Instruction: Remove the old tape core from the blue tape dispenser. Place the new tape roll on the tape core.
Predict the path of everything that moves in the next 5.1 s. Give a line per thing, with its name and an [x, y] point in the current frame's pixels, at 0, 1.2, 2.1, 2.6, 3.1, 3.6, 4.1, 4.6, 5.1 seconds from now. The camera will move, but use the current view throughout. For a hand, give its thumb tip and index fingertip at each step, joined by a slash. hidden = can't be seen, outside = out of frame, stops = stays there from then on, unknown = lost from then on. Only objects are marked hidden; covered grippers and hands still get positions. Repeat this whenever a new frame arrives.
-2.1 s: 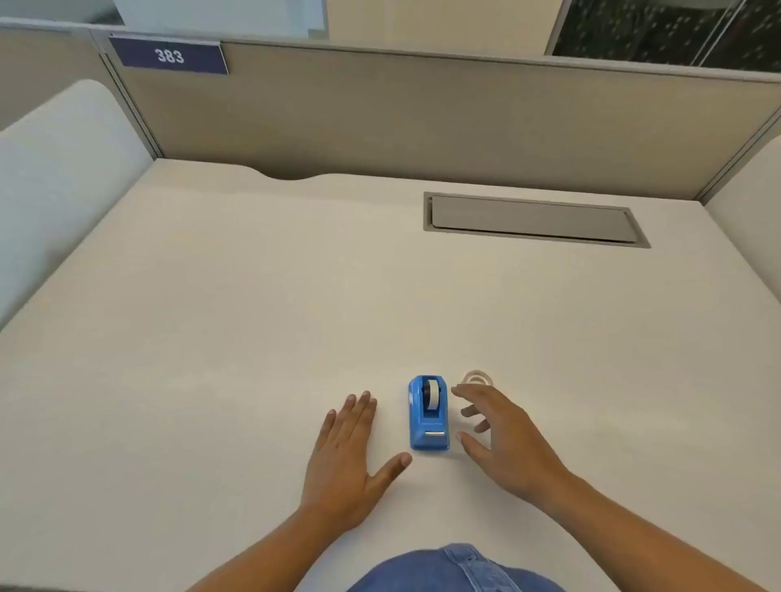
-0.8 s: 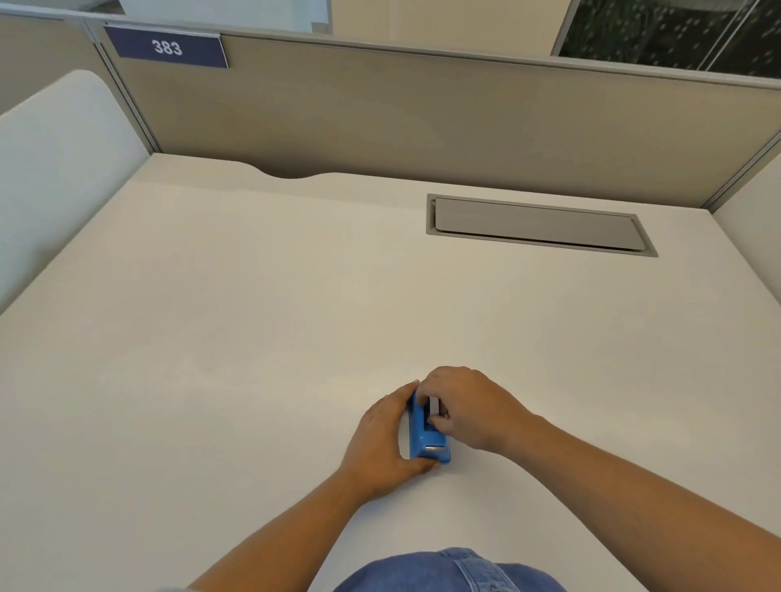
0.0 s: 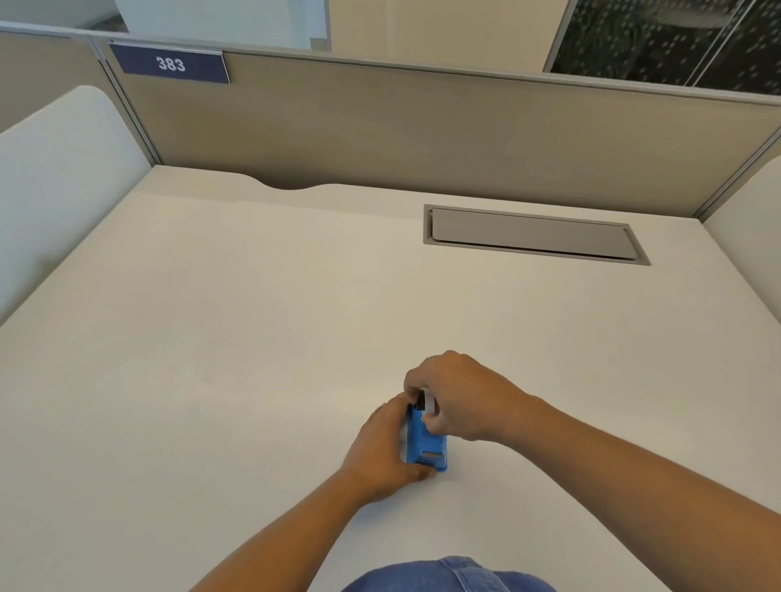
black tape core: [422, 400] [435, 448] [434, 442] [432, 425] [430, 407] [429, 396] [438, 431] [428, 437] [446, 449]
white used tape roll: [430, 402] [450, 459] [482, 446] [478, 436] [478, 436] [478, 436] hidden hidden hidden
clear new tape roll: [477, 403] [477, 403] [477, 403] [477, 403] [477, 398] [468, 389] [458, 435] [442, 443] [463, 453]
left hand: [441, 472]/[425, 398] [447, 461]/[444, 438] [436, 467]/[433, 435] [434, 444]/[430, 418] [434, 423]/[430, 401] [429, 410]/[426, 387] [438, 447]/[440, 417] [437, 457]/[437, 420] [435, 460]/[448, 443]
right hand: [432, 412]/[414, 404] [450, 482]/[444, 429] [470, 463]/[484, 435] [469, 429]/[488, 412] [473, 411]/[460, 384] [465, 390]/[458, 375] [459, 439]/[451, 421] [467, 441]/[463, 415] [468, 451]/[466, 445]

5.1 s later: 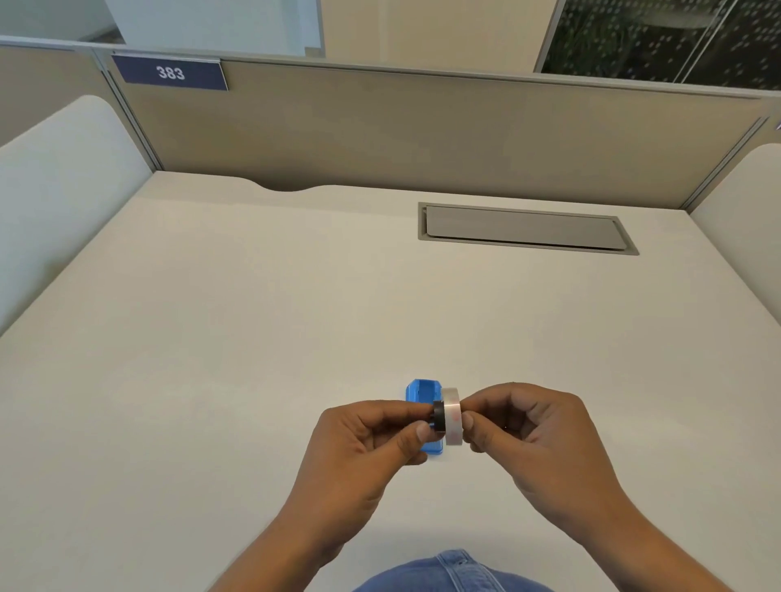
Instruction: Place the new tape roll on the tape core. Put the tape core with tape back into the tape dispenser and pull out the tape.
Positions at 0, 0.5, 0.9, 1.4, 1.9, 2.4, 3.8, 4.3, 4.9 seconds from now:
black tape core: [438, 416] [433, 411] [428, 390] [425, 393] [433, 397] stops
clear new tape roll: [453, 416] [443, 410] [436, 388] [431, 392] [431, 391] [427, 396] stops
left hand: [428, 427]/[439, 410] [421, 411]/[427, 406] [418, 384]/[427, 382] [415, 389]/[418, 384] [433, 451]/[411, 369] [437, 444]/[417, 375] stops
right hand: [460, 419]/[456, 411] [451, 414]/[448, 411] [444, 391]/[441, 388] [437, 394]/[436, 390] [431, 413]/[426, 368] [424, 400]/[417, 384] [416, 392]/[420, 387] [423, 379]/[419, 391] [430, 378]/[425, 389]

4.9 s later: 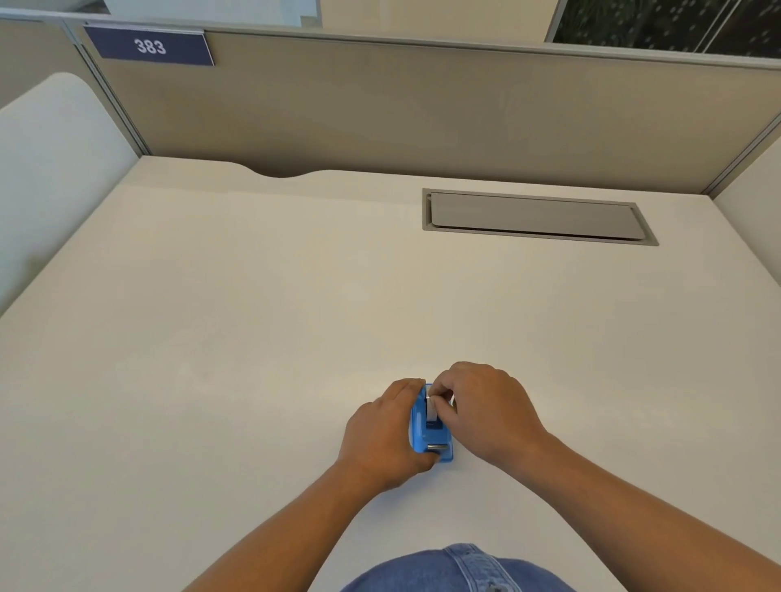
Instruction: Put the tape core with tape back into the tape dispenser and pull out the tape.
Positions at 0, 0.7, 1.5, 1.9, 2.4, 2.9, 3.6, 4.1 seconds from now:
blue tape dispenser: [430, 427] [433, 428] [432, 427] [433, 428] [432, 427] [433, 427] [433, 425] [434, 405]
clear new tape roll: [432, 406] [441, 429] stops
left hand: [445, 453]/[425, 381] [437, 455]/[423, 377] [438, 453]/[423, 377] [434, 456]/[422, 379] [438, 455]/[422, 379] [436, 454]/[423, 379] [443, 454]/[425, 381] [434, 428]/[422, 356]
right hand: [437, 389]/[432, 400] [433, 461]/[430, 465] [440, 477]/[444, 476] [458, 476]/[457, 466] [441, 455]/[455, 459] [433, 460]/[453, 461] [433, 459]/[456, 458] [451, 437]/[452, 424]

